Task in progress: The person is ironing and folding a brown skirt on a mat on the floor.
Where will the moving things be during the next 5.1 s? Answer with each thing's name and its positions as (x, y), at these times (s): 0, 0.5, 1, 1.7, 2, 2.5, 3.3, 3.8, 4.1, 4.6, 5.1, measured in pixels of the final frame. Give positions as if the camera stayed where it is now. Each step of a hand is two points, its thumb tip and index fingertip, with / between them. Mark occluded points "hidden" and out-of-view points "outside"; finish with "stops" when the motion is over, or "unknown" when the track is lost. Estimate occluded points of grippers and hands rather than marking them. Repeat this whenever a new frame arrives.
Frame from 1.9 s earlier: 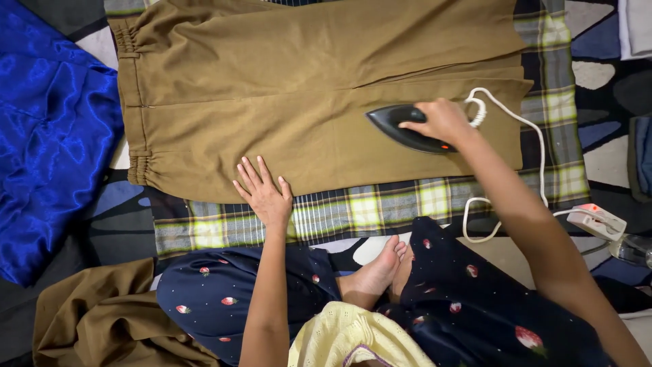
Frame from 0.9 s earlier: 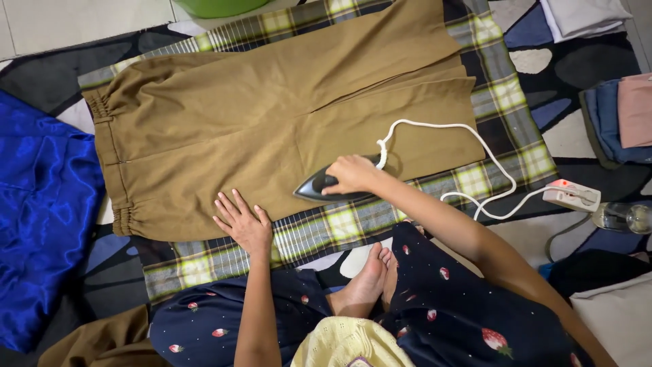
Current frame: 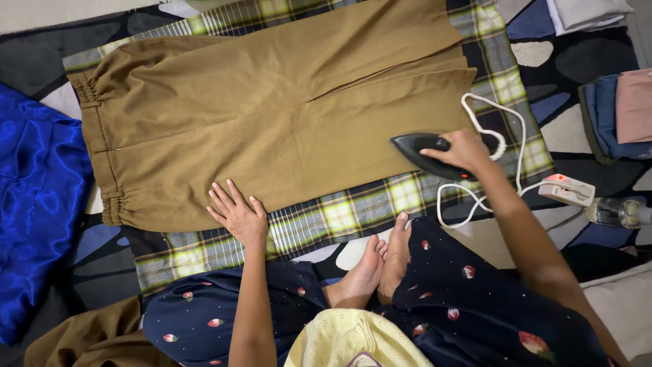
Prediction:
black electric iron with white cord: (435, 156) (358, 140) (457, 111) (432, 115) (361, 115) (268, 132) (174, 164) (154, 173) (197, 193) (186, 208) (181, 215)
brown skirt: (280, 114) (280, 114) (280, 114) (280, 114) (280, 114) (280, 114) (265, 107) (266, 117) (266, 115) (265, 108) (269, 106)
left hand: (253, 197)/(228, 179) (254, 196)/(229, 178) (254, 199)/(229, 180) (253, 198)/(228, 179) (252, 199)/(226, 181) (151, 211)/(129, 206) (119, 219)/(120, 226) (130, 220)/(127, 231) (135, 214)/(118, 231) (123, 211)/(117, 215) (127, 211)/(118, 218)
right hand: (422, 155)/(436, 143) (344, 147)/(361, 131) (445, 95)/(472, 91) (419, 105)/(443, 97) (347, 119)/(367, 104) (256, 138)/(274, 123) (162, 172)/(174, 153) (136, 176)/(154, 158) (181, 194)/(199, 180) (171, 208)/(188, 194) (167, 218)/(183, 203)

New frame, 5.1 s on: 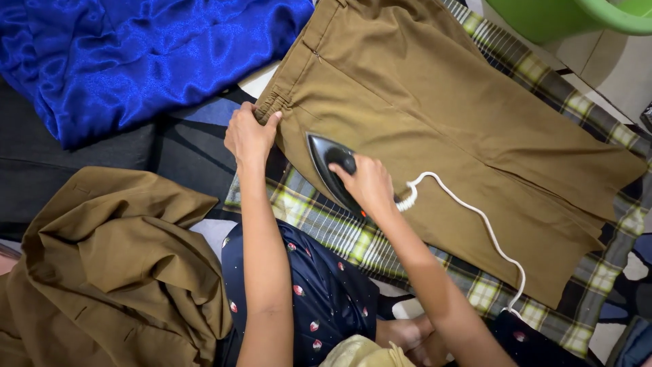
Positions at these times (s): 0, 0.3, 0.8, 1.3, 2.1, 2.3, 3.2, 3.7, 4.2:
black electric iron with white cord: (339, 173) (348, 201) (317, 170) (354, 208) (435, 223) (462, 234) (420, 183) (458, 214) (404, 217)
brown skirt: (443, 141) (437, 139) (439, 143) (427, 143) (430, 145) (432, 142) (435, 152) (428, 148) (443, 142)
left hand: (277, 113)/(256, 109) (272, 112)/(253, 113) (268, 113)/(250, 113) (253, 110)/(243, 109) (259, 110)/(244, 108) (260, 111)/(245, 109) (258, 109)/(243, 109) (250, 109)/(241, 105) (250, 110)/(229, 96)
right hand: (331, 166)/(345, 163) (336, 201)/(351, 196) (301, 169)/(323, 168) (337, 211)/(356, 208) (438, 206)/(453, 218) (467, 214)/(474, 226) (416, 170)/(434, 178) (462, 195)/(473, 207) (394, 217)/(414, 221)

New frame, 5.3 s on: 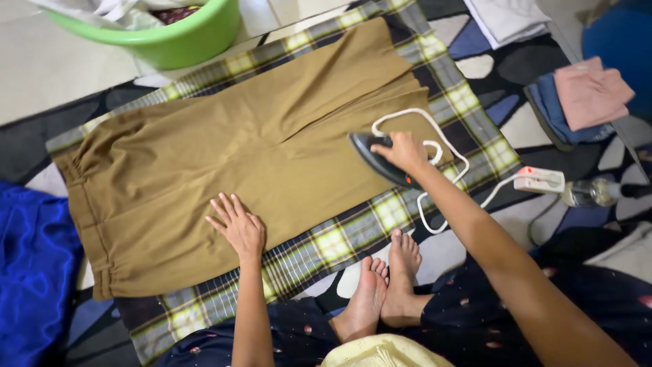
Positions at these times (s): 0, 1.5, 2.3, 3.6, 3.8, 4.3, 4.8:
black electric iron with white cord: (385, 159) (496, 86) (507, 106) (488, 164) stops
brown skirt: (250, 163) (250, 163) (250, 163) (250, 163) (250, 163) (256, 162) (293, 143)
left hand: (252, 212)/(232, 193) (240, 215)/(230, 197) (230, 217)/(213, 206) (125, 306)/(107, 294) (102, 321)/(97, 305) (158, 291)/(150, 285) (274, 254)/(241, 235)
right hand: (370, 149)/(391, 143) (483, 84)/(496, 90) (478, 126)/(476, 128) (413, 194)/(422, 167) (414, 198)/(418, 172) (324, 239)/(331, 199) (287, 231)/(272, 218)

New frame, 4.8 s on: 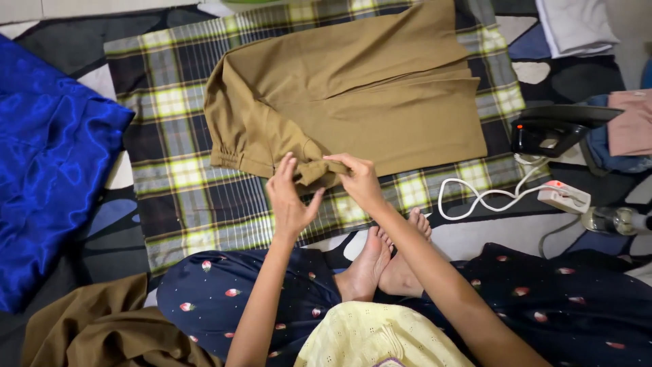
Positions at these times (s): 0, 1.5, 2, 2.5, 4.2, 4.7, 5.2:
brown skirt: (351, 102) (623, 180) outside (318, 141) (298, 156) (281, 146) (265, 128)
left hand: (321, 188)/(297, 161) outside outside (170, 161)/(159, 144) (101, 90)/(83, 109) (398, 148)/(403, 138) (419, 121)/(417, 117)

